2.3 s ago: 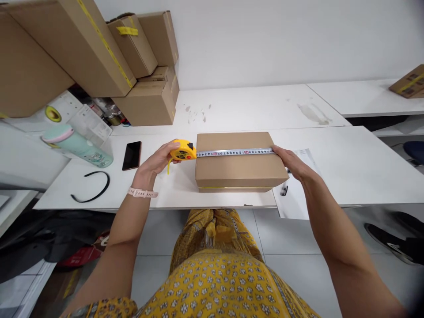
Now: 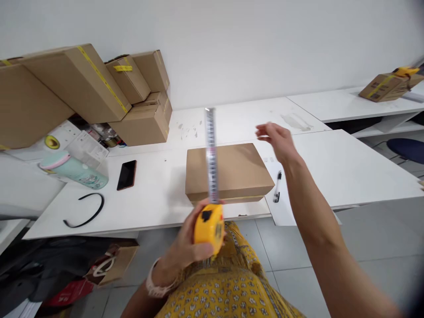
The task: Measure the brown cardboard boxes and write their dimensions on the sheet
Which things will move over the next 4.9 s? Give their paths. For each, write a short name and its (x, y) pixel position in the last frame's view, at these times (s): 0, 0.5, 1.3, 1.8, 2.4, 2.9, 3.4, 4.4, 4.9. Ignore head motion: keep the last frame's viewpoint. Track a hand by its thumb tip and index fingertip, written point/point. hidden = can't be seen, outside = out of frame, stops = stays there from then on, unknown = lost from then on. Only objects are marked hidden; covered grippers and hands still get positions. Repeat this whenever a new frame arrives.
brown cardboard box with yellow tape: (227, 173) (226, 174) (224, 164) (223, 165) (224, 165) (222, 180) stops
yellow tape measure: (209, 228) (171, 201) (218, 228) (215, 231) (213, 228) (183, 233) (215, 243) (202, 234) (217, 244)
black and white pen: (278, 186) (278, 186) (278, 186) (278, 186) (278, 186) (278, 186) (278, 186) (298, 180) (301, 180)
left hand: (217, 245)/(216, 206) (177, 207)/(176, 186) (225, 246)/(229, 209) (219, 248)/(226, 213) (219, 248)/(226, 214) (176, 259)/(195, 210) (214, 268)/(222, 224) (205, 258)/(214, 214) (216, 278)/(226, 216)
right hand: (265, 126)/(255, 134) (263, 168)/(266, 154) (248, 145)/(241, 140) (246, 148)/(229, 137) (246, 147)/(231, 138) (233, 171)/(235, 155) (281, 187)/(276, 177) (297, 182)/(290, 176) (303, 192)/(290, 200)

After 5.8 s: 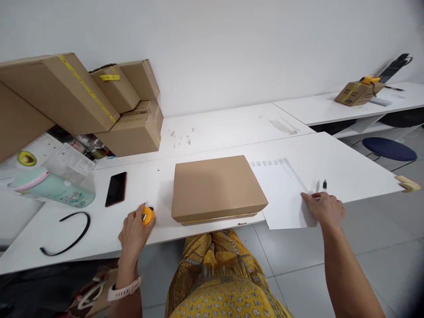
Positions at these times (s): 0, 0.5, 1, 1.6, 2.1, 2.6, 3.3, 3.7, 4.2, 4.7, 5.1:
brown cardboard box with yellow tape: (217, 189) (224, 187) (231, 185) (239, 175) stops
black and white pen: (323, 190) (349, 179) (331, 172) (289, 188) (288, 150) (279, 143) (271, 138) stops
white paper sheet with handwriting: (284, 193) (298, 187) (266, 199) (244, 219) (238, 210) (235, 193) (236, 189) stops
left hand: (153, 215)/(144, 205) (196, 208)/(185, 187) (202, 203)/(198, 182) (252, 221)/(251, 182) (257, 219)/(258, 182) (252, 214)/(261, 179) (254, 212)/(262, 180) stops
right hand: (304, 194)/(312, 199) (332, 189)/(335, 188) (317, 192)/(326, 182) (284, 204)/(284, 195) (276, 151)/(281, 152) unknown

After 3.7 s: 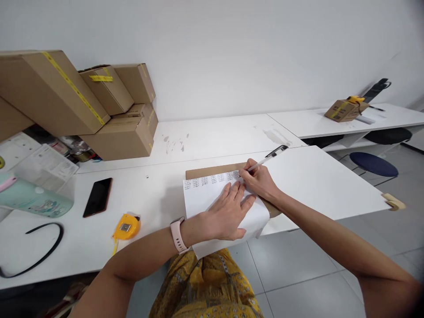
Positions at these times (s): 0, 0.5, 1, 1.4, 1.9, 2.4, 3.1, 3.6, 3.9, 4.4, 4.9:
white paper sheet with handwriting: (224, 213) (224, 213) (224, 215) (224, 215) (224, 215) (229, 227) (225, 219) stops

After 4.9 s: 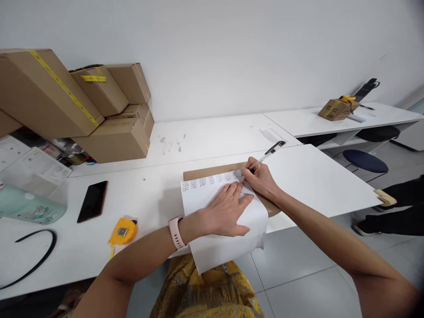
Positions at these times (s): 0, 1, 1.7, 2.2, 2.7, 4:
black and white pen: (265, 155) (263, 155) (262, 156) (263, 156) (269, 157) (297, 197)
white paper sheet with handwriting: (223, 220) (222, 220) (222, 220) (221, 220) (221, 221) (287, 210)
left hand: (248, 230)/(249, 197) (248, 229)/(249, 198) (249, 230)/(250, 198) (248, 229)/(250, 198) (248, 229)/(250, 198) (136, 235)/(125, 224)
right hand: (243, 170)/(247, 172) (243, 170)/(248, 172) (242, 170)/(248, 172) (243, 170)/(248, 172) (242, 167)/(249, 170) (291, 194)/(296, 195)

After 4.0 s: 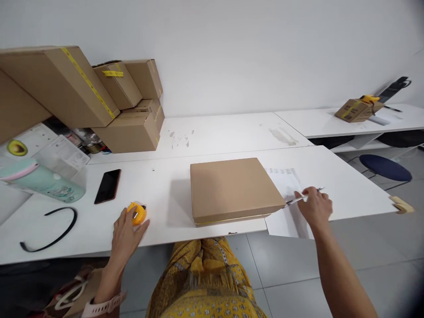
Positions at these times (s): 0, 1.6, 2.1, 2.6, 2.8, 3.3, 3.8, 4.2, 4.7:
yellow tape measure: (136, 213) (145, 204) (146, 202) (159, 220) (197, 240) (202, 232) (168, 190) (174, 187) (173, 188)
black and white pen: (303, 197) hidden (297, 192) (282, 205) (272, 214) stops
white paper sheet with handwriting: (290, 203) hidden (283, 215) stops
left hand: (145, 219)/(135, 207) (152, 205)/(142, 196) (152, 206)/(144, 197) (152, 226)/(165, 197) (189, 245)/(207, 210) (195, 229)/(208, 204) (166, 185)/(173, 177) (173, 186)/(183, 178) (172, 188)/(183, 181)

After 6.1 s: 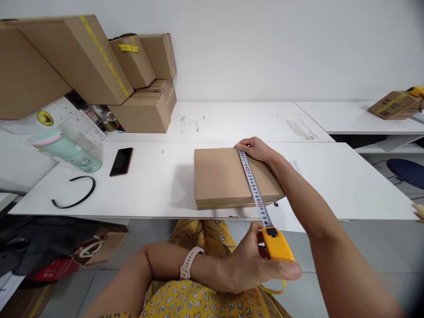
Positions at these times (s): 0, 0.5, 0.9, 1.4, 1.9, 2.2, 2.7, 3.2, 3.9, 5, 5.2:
brown cardboard box with yellow tape: (235, 178) (235, 178) (235, 178) (232, 175) (229, 165) (228, 157) (228, 156) (228, 155) (217, 167) stops
yellow tape measure: (278, 248) (277, 249) (229, 247) (180, 208) (206, 219) (223, 232) (211, 231) (213, 226) (198, 235) (153, 192) (152, 187)
black and white pen: (276, 203) (276, 203) (276, 203) (276, 203) (276, 203) (276, 203) (276, 203) (276, 203) (276, 203) (280, 182) (286, 184)
left hand: (309, 281)/(275, 240) (306, 280)/(273, 239) (235, 298)/(239, 223) (186, 222)/(184, 189) (212, 245)/(214, 197) (230, 259)/(235, 217) (215, 253)/(225, 218) (218, 248)/(225, 214) (199, 256)/(207, 218) (163, 191)/(142, 178) (164, 187)/(145, 176)
right hand: (238, 148)/(241, 155) (264, 164)/(249, 163) (295, 129)/(273, 136) (272, 176)/(268, 167) (263, 139)/(258, 147) (257, 132)/(254, 139) (253, 139)/(234, 127) (250, 139)/(232, 130) (243, 188)/(242, 171) (276, 187)/(281, 182) (288, 188)/(280, 181)

